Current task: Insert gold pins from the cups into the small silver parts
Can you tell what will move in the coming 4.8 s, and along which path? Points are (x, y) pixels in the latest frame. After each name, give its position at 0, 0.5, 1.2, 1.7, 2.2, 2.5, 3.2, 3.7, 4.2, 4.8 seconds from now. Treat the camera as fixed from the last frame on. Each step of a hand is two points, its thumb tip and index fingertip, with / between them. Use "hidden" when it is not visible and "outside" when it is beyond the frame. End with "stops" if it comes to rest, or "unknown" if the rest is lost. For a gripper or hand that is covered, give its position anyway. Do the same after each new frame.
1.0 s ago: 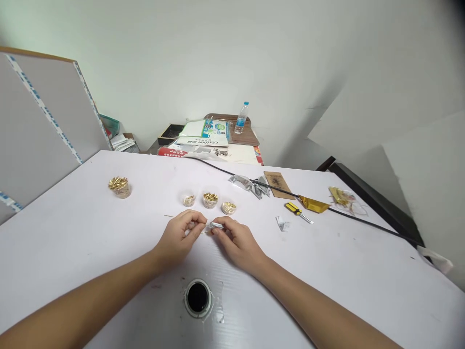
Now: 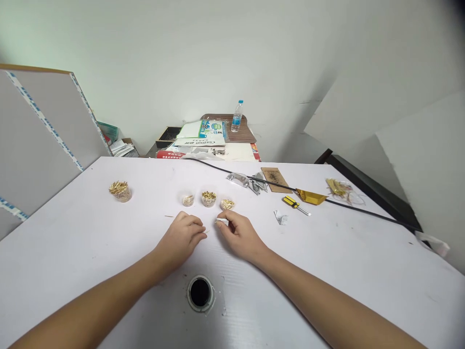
small silver metal part: (222, 221) (222, 221) (217, 225) (218, 226) (218, 227) (216, 230) stops
left hand: (205, 233)/(207, 232) (206, 231)/(214, 234) (202, 226)/(204, 223) (203, 227)/(203, 225) (204, 229)/(204, 228) stops
right hand: (218, 223)/(217, 226) (218, 221)/(217, 228) (214, 227)/(211, 230) (216, 227)/(213, 230) (216, 229)/(214, 233) (217, 231)/(217, 238) stops

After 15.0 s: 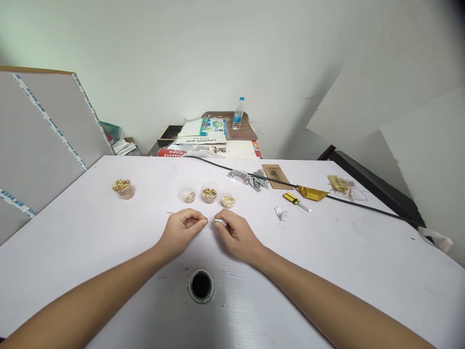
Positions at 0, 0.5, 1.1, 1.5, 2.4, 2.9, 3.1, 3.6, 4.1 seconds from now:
thin gold pin: (210, 221) (210, 220) (211, 220) (210, 224) (210, 222) (210, 222) (194, 211) (171, 213) (171, 211)
left hand: (207, 221)/(206, 223) (208, 220)/(206, 224) (206, 221)/(205, 225) (206, 223)/(205, 227) (206, 222)/(206, 227) (207, 223)/(210, 227) (190, 211)/(193, 213) (170, 210)/(172, 212) (167, 211)/(172, 211)
right hand: (217, 223)/(215, 227) (217, 222)/(215, 226) (217, 222)/(215, 226) (218, 226)/(216, 231) (216, 223)/(213, 227) (216, 224)/(212, 226) (216, 217)/(214, 219) (210, 225)/(209, 231) (208, 226)/(206, 224)

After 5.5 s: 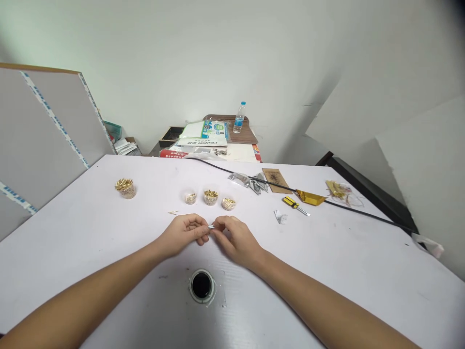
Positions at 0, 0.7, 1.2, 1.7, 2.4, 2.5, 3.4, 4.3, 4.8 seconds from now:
left hand: (210, 229)/(207, 231) (205, 222)/(203, 227) (206, 227)/(206, 220) (210, 233)/(202, 227) (209, 231)/(208, 227) (210, 231)/(207, 229) (208, 233)/(208, 232) (206, 233)/(203, 232) (208, 230)/(209, 220)
right hand: (215, 231)/(215, 229) (220, 226)/(215, 230) (213, 231)/(212, 226) (212, 234)/(208, 224) (215, 227)/(210, 226) (214, 227)/(209, 226) (213, 229)/(212, 230) (211, 232)/(211, 231) (209, 233)/(208, 219)

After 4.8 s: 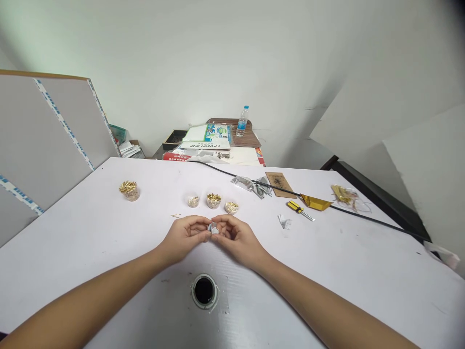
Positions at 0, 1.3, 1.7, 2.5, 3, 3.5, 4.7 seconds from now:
left hand: (211, 233)/(212, 223) (213, 232)/(209, 229) (208, 230)/(210, 226) (211, 233)/(208, 238) (207, 233)/(210, 231) (203, 207)/(210, 206) (214, 198)/(213, 198)
right hand: (211, 236)/(211, 222) (217, 233)/(214, 233) (212, 237)/(212, 231) (215, 232)/(215, 239) (212, 232)/(220, 244) (213, 233)/(208, 231) (211, 238)/(209, 243)

